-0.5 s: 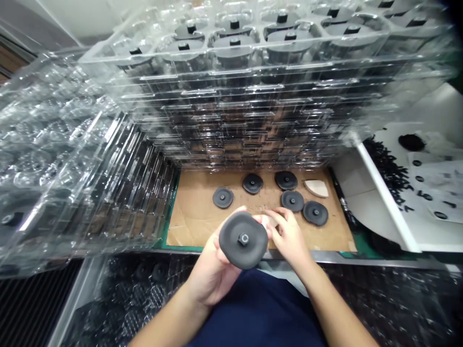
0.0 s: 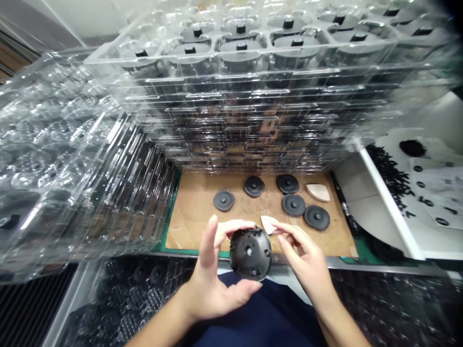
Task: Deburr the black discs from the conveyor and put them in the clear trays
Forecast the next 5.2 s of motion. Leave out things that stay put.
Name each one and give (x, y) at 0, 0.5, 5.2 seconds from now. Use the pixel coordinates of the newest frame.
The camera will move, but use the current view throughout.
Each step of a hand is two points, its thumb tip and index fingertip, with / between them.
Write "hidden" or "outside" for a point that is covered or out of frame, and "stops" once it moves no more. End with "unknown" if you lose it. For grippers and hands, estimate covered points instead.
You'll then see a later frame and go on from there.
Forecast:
black plastic disc: (250, 254) (256, 276) (429, 293)
left hand: (257, 289)/(215, 217) (264, 317)/(233, 214) unknown
right hand: (278, 236)/(271, 225) (267, 291)/(263, 272) outside/(417, 272)

